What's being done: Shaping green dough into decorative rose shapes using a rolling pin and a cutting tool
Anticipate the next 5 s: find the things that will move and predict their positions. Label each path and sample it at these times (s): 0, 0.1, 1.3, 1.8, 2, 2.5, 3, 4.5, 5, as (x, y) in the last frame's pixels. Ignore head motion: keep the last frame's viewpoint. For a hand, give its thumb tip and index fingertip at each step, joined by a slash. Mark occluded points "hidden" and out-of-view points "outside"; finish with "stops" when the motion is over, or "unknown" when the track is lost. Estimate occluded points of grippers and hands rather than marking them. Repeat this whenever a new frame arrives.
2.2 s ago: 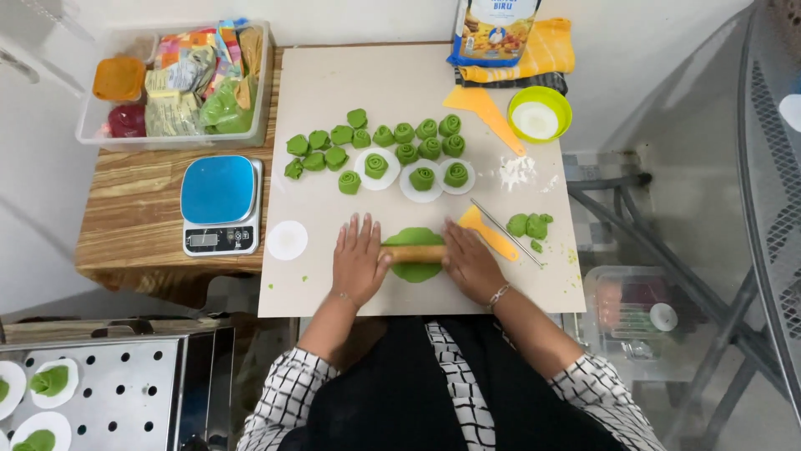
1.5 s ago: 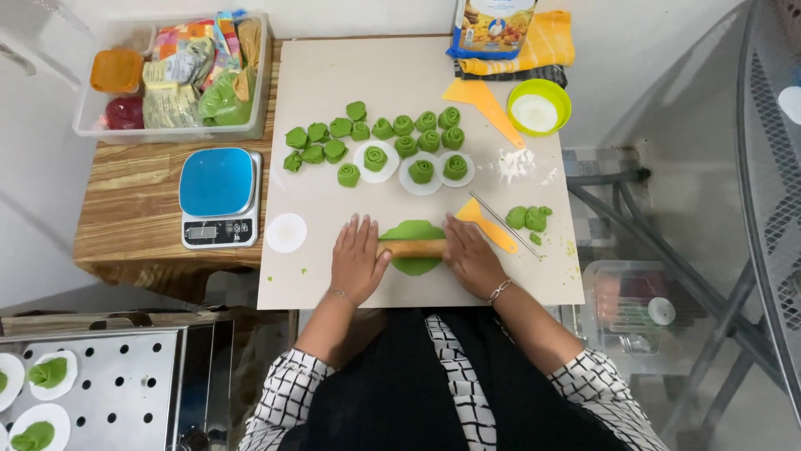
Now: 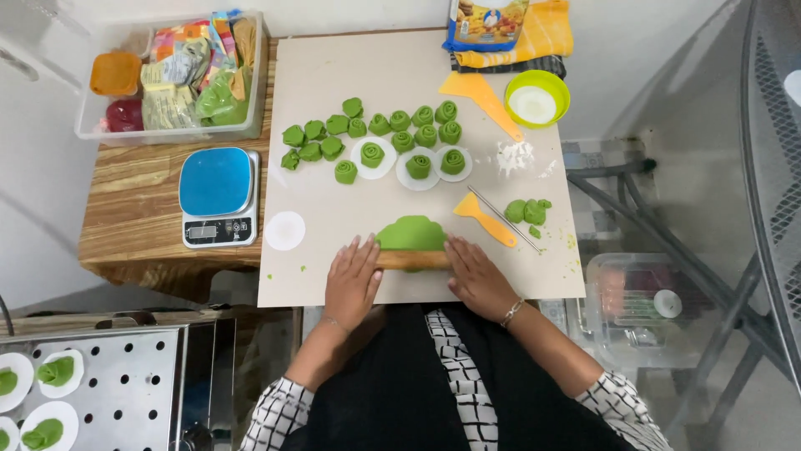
wooden rolling pin: (411, 259) (410, 267) (414, 234) (411, 252) (414, 232) (411, 244) (413, 222) (335, 243) (333, 251)
left hand: (380, 272)/(379, 244) (380, 289)/(380, 260) (389, 221)/(375, 202) (387, 264)/(375, 230) (388, 222)/(374, 196) (387, 249)/(373, 220) (390, 211)/(379, 184) (337, 267)/(318, 255) (390, 261)/(389, 245)
right hand: (445, 281)/(444, 246) (448, 300)/(444, 264) (446, 211)/(459, 189) (447, 249)/(452, 222) (447, 210)/(452, 190) (447, 234)/(448, 211) (443, 187)/(457, 156) (531, 236)/(533, 232) (534, 239)/(528, 234)

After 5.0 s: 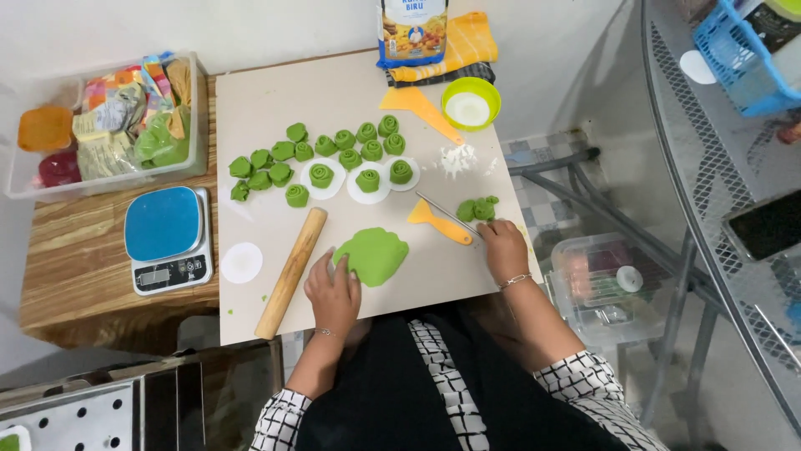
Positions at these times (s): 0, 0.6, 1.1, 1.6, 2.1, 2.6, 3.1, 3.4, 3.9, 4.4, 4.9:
right hand: (488, 234)/(482, 230) (489, 229)/(488, 230) (494, 227)/(497, 219) (494, 227)/(489, 224) (497, 228)/(489, 225) (503, 227)/(493, 224) (496, 224)/(492, 222) (501, 225)/(496, 220) (503, 224)/(496, 226) (492, 225)/(491, 224) (503, 224)/(494, 216)

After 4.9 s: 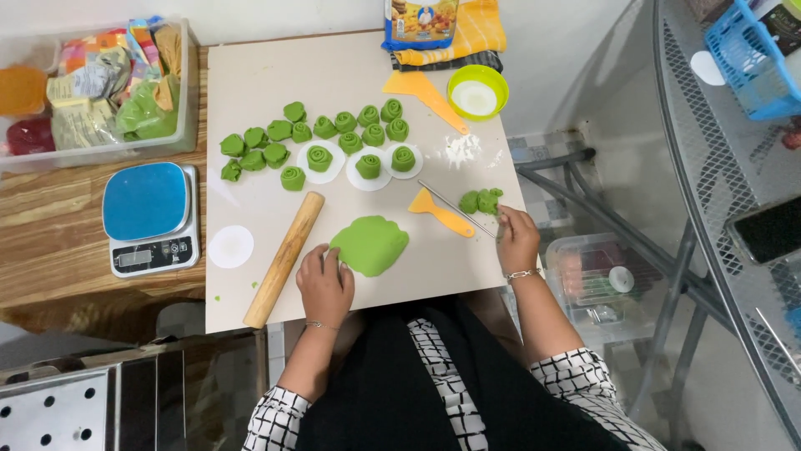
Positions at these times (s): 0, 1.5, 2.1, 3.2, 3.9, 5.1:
small green dough scrap: (498, 215) (494, 221) (503, 200) (377, 224) hidden hidden
left hand: (341, 268)/(337, 252) (341, 267)/(338, 252) (341, 268)/(338, 252) (341, 257)/(335, 240) (359, 254)/(354, 233) (367, 260)/(360, 237)
right hand: (506, 217)/(498, 209) (489, 223)/(497, 216) (508, 199)/(508, 198) (380, 223)/(369, 218) (371, 236)/(358, 225) (374, 241)/(365, 227)

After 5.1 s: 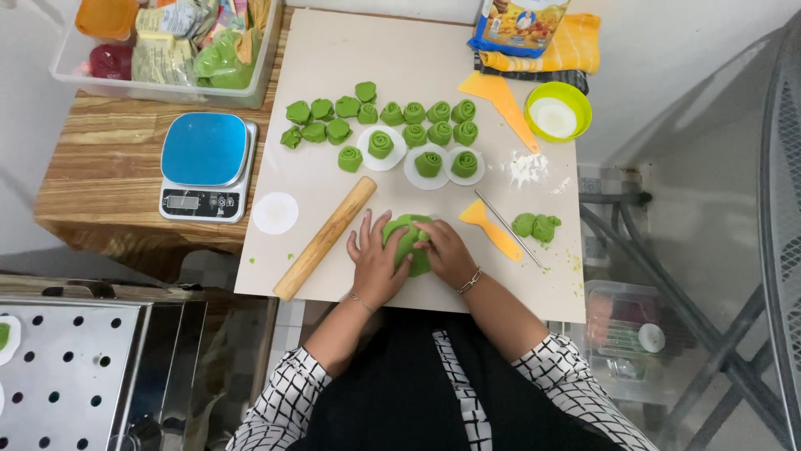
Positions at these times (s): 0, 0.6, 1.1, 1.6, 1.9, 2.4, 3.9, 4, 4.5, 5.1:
right hand: (420, 240)/(414, 223) (438, 223)/(426, 219) (430, 233)/(419, 230) (420, 241)/(410, 231) (429, 235)/(420, 233) (423, 237)/(413, 224) (425, 239)/(407, 222) (422, 239)/(412, 220) stops

